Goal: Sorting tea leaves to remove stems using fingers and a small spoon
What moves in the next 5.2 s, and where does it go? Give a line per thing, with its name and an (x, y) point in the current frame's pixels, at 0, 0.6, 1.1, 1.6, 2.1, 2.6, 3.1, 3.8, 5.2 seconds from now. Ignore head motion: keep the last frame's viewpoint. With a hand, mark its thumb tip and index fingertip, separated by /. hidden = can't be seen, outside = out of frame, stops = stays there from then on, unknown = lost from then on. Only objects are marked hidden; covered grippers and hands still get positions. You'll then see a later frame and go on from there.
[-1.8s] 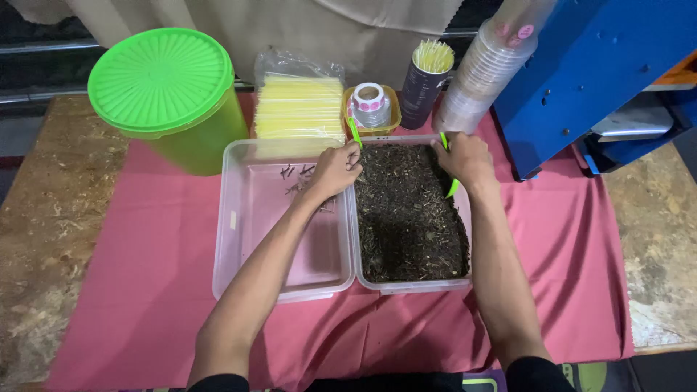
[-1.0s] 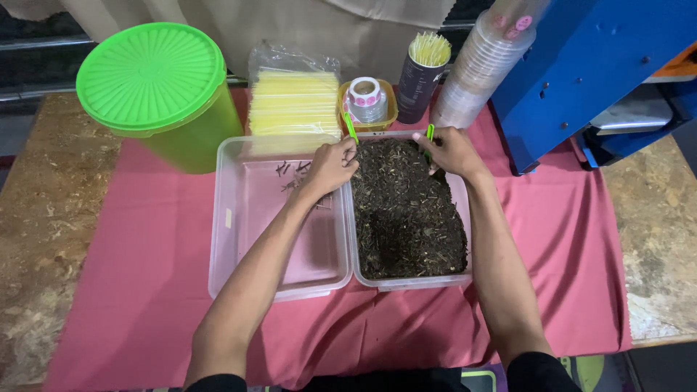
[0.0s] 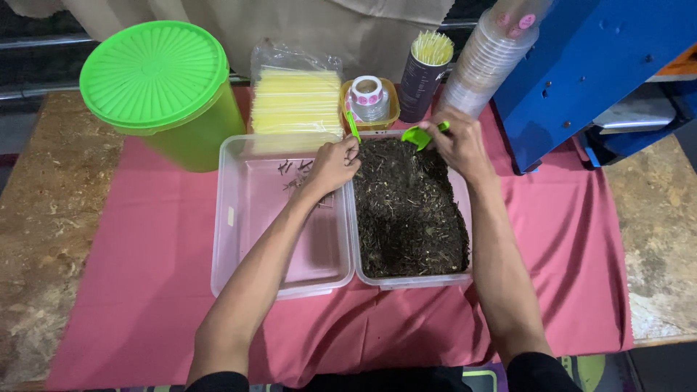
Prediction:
green plastic spoon: (421, 135) (438, 143) (426, 146) (423, 143) (427, 142) (419, 132) (409, 141) (403, 145) (397, 144)
left hand: (357, 163)/(351, 160) (357, 164)/(352, 162) (358, 164)/(351, 161) (365, 171)/(367, 165) (368, 178)/(369, 172) (363, 168)/(365, 163) (365, 164)/(367, 162) (369, 166)/(375, 160) (370, 166)/(369, 162)
right hand: (418, 123)/(423, 128) (431, 136)/(437, 138) (413, 141)/(419, 155) (415, 133)/(426, 144) (420, 130)/(427, 138) (420, 122)/(425, 130) (416, 123)/(423, 133) (405, 124)/(411, 133) (400, 129)/(404, 135)

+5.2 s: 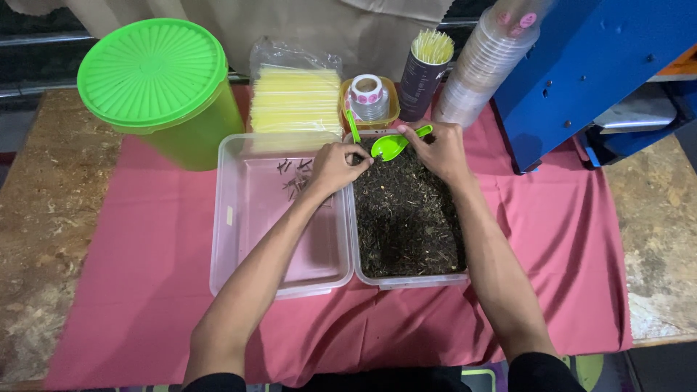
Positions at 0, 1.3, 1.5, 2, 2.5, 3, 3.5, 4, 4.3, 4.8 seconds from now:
green plastic spoon: (396, 143) (395, 140) (398, 140) (399, 143) (397, 144) (397, 142) (395, 142) (395, 144) (398, 142) (429, 128)
small brown tea stems: (375, 158) (371, 150) (375, 149) (376, 154) (377, 157) (373, 153) (339, 154) hidden hidden hidden
left hand: (369, 165)/(369, 161) (363, 152)/(365, 153) (362, 158)/(368, 143) (367, 165)/(374, 155) (368, 164)/(373, 156) (368, 157)/(369, 150) (336, 158)/(339, 148) (292, 166)/(296, 161) (288, 168)/(294, 166) (305, 163)/(305, 166)
right hand: (400, 128)/(404, 134) (407, 120)/(406, 138) (410, 117)/(408, 135) (408, 121)/(406, 136) (405, 121)/(406, 139) (407, 121)/(407, 136) (406, 121)/(407, 137) (405, 121)/(407, 137) (409, 118)/(409, 135) (439, 104)/(447, 123)

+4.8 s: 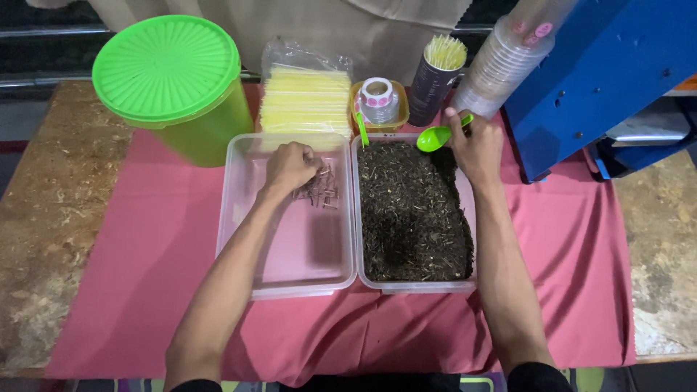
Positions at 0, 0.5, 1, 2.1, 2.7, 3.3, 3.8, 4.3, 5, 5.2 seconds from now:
green plastic spoon: (440, 134) (462, 132) (435, 134) (429, 147) (466, 220) (448, 189) (428, 165) (421, 133) (432, 161) (428, 154)
left hand: (313, 164)/(313, 167) (376, 152)/(372, 156) (392, 151)/(391, 150) (392, 151)/(391, 154) (391, 152)/(390, 153) (393, 157)/(391, 157) (387, 149)/(393, 145) (388, 155)/(391, 149) (386, 168)/(396, 155) (394, 169)/(404, 160)
right hand: (451, 110)/(458, 130) (464, 108)/(474, 125) (434, 139)/(433, 136) (417, 131)/(424, 140) (443, 197)/(466, 214) (437, 163)/(450, 178) (421, 131)/(432, 147) (411, 101)/(423, 108) (416, 138)/(430, 151) (419, 124)/(426, 143)

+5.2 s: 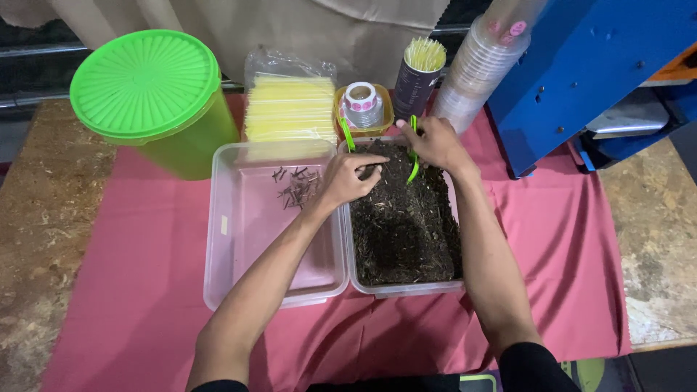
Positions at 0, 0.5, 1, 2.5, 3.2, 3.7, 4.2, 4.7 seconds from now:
green plastic spoon: (414, 156) (413, 151) (417, 144) (436, 149) (423, 143) (410, 137) stops
left hand: (380, 172)/(389, 162) (383, 173)/(386, 164) (376, 164)/(379, 159) (373, 155)/(372, 157) (373, 156)/(373, 157) (372, 156)/(373, 154) (370, 159)/(370, 159) (371, 163)/(373, 158)
right hand: (402, 126)/(411, 145) (398, 123)/(406, 145) (407, 119)/(423, 133) (431, 126)/(443, 136) (409, 118)/(419, 137) (404, 114)/(410, 130) stops

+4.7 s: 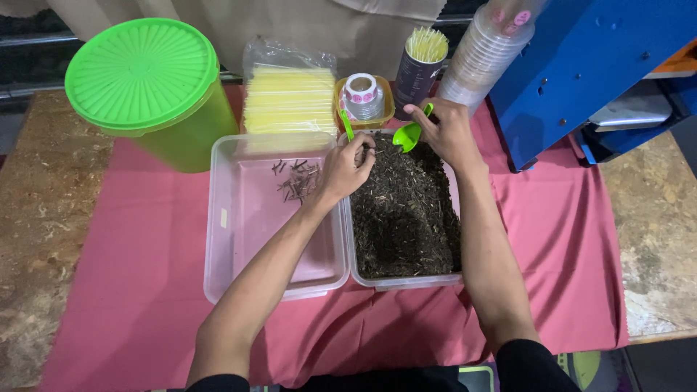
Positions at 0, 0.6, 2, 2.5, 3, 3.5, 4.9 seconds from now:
green plastic spoon: (411, 132) (415, 133) (428, 132) (435, 151) (444, 206) (445, 172) (408, 145)
left hand: (372, 156)/(374, 151) (378, 157)/(381, 146) (378, 154)/(382, 150) (379, 153)/(381, 148) (379, 153)/(380, 150) (378, 154)/(380, 149) (357, 135)/(361, 135)
right hand: (406, 108)/(418, 122) (426, 93)/(420, 120) (422, 104)/(437, 120) (423, 124)/(433, 128) (425, 186)/(441, 195) (441, 157)/(453, 157) (400, 140)/(398, 136)

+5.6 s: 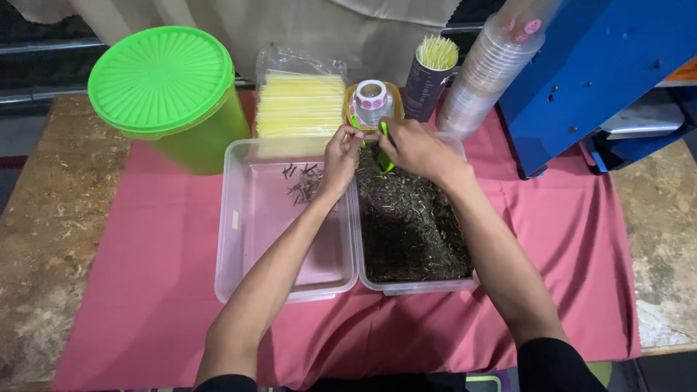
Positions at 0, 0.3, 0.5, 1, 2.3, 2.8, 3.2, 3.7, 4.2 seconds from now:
green plastic spoon: (384, 152) (404, 160) (393, 155) (349, 170) (410, 151) (403, 164) (404, 167) (400, 163) (410, 157)
left hand: (361, 135)/(364, 136) (355, 133)/(360, 133) (351, 131)/(355, 130) (341, 131)/(343, 129) (372, 142)/(374, 140) (378, 155)/(382, 152) (377, 152)/(379, 147) stops
right hand: (380, 138)/(390, 143) (392, 144)/(406, 148) (389, 137)/(395, 140) (345, 161)/(342, 147) (406, 125)/(415, 133) (405, 138)/(403, 154) (408, 140)/(406, 153) (405, 149)/(409, 156) (413, 133)/(411, 145)

